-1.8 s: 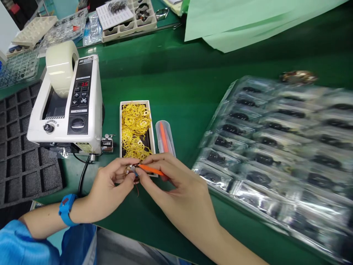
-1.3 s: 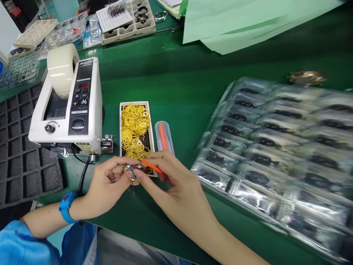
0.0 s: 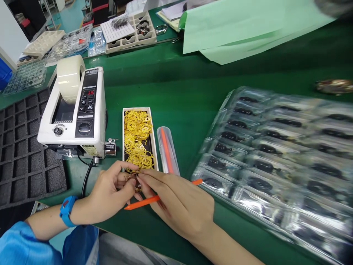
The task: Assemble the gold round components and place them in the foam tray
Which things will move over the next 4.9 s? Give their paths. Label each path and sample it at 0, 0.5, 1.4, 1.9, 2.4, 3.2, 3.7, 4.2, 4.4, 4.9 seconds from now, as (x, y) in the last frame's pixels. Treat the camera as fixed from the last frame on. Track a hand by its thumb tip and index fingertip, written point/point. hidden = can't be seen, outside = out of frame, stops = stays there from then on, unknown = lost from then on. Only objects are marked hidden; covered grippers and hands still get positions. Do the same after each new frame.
orange plastic stick: (163, 196) (164, 197) (178, 190) (164, 214) (169, 201) (179, 186) (199, 187) (191, 194) (190, 189) (175, 181)
gold round watch case: (133, 181) (132, 182) (137, 187) (133, 192) (132, 183) (133, 175) (151, 167) (145, 177) (147, 181) (148, 185)
left hand: (140, 182)/(138, 171) (135, 184)/(141, 176) (149, 182)/(131, 179) (137, 196)/(132, 189) (142, 188)/(135, 187) (141, 173)/(131, 179) (127, 187)/(125, 168) (73, 158)/(76, 164) (88, 160)/(92, 170) (146, 190)/(131, 199)
right hand: (143, 181)/(137, 178) (144, 181)/(136, 182) (154, 176)/(149, 180) (146, 190)/(143, 201) (143, 183)/(150, 200) (148, 173)/(155, 200) (155, 179)/(157, 186) (156, 190)/(153, 194) (158, 189)/(150, 193) (160, 180)/(154, 193)

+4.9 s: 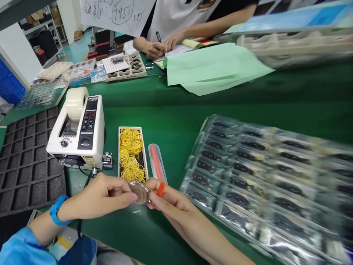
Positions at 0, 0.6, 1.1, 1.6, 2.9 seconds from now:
orange plastic stick: (161, 190) (160, 188) (157, 187) (157, 187) (172, 118)
left hand: (137, 197)/(125, 206) (137, 196)/(128, 206) (136, 193)/(124, 203) (128, 179)/(120, 184) (45, 198)/(49, 194)
right hand: (148, 188)/(145, 202) (148, 188)/(147, 204) (145, 190)/(146, 203) (145, 187)/(146, 199) (149, 117)/(157, 121)

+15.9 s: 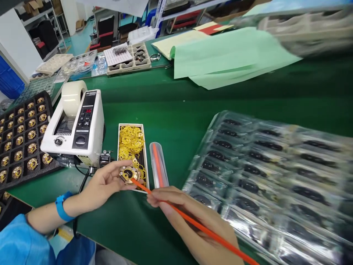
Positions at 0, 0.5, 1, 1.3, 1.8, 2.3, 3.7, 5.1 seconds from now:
orange plastic stick: (193, 222) (154, 216) (170, 226) (165, 227) (191, 216) (152, 208) (156, 221) outside
gold round watch case: (129, 174) (127, 175) (131, 185) (130, 187) (126, 192) (129, 190) (130, 187) (115, 171)
left hand: (130, 181)/(135, 163) (128, 183)/(132, 163) (133, 197)/(137, 174) (131, 193)/(136, 178) (138, 201)/(132, 193) (133, 202)/(139, 180) (128, 200)/(138, 178) (119, 177)/(114, 161)
right hand: (161, 198)/(150, 202) (162, 220)/(135, 211) (153, 206)/(137, 199) (156, 211)/(140, 204) (174, 203)/(155, 193) (139, 190)/(135, 189) (140, 198)/(141, 209) outside

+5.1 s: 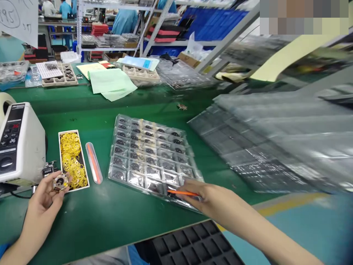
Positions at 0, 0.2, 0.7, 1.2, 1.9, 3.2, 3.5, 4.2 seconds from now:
orange plastic stick: (185, 194) (184, 200) (172, 194) (175, 199) (90, 172) (84, 191) (87, 181) (93, 200)
gold round watch case: (61, 182) (63, 184) (64, 184) (68, 186) (73, 188) (72, 191) (74, 193) (71, 197)
small dark round module: (172, 191) (172, 191) (172, 191) (158, 196) (46, 191) (54, 193) (54, 193) hidden
left hand: (64, 187)/(59, 173) (68, 189)/(62, 175) (68, 190)/(64, 175) (72, 195)/(70, 177) (76, 198)/(77, 177) (76, 189)/(73, 183) (76, 190)/(75, 187) (78, 194)/(73, 192)
right hand: (177, 186)/(177, 193) (180, 194)/(177, 199) (173, 193)/(173, 198) (176, 195)/(175, 199) (76, 178)/(83, 186) (77, 188)/(78, 185) (75, 187)/(83, 196) (79, 191)/(74, 191)

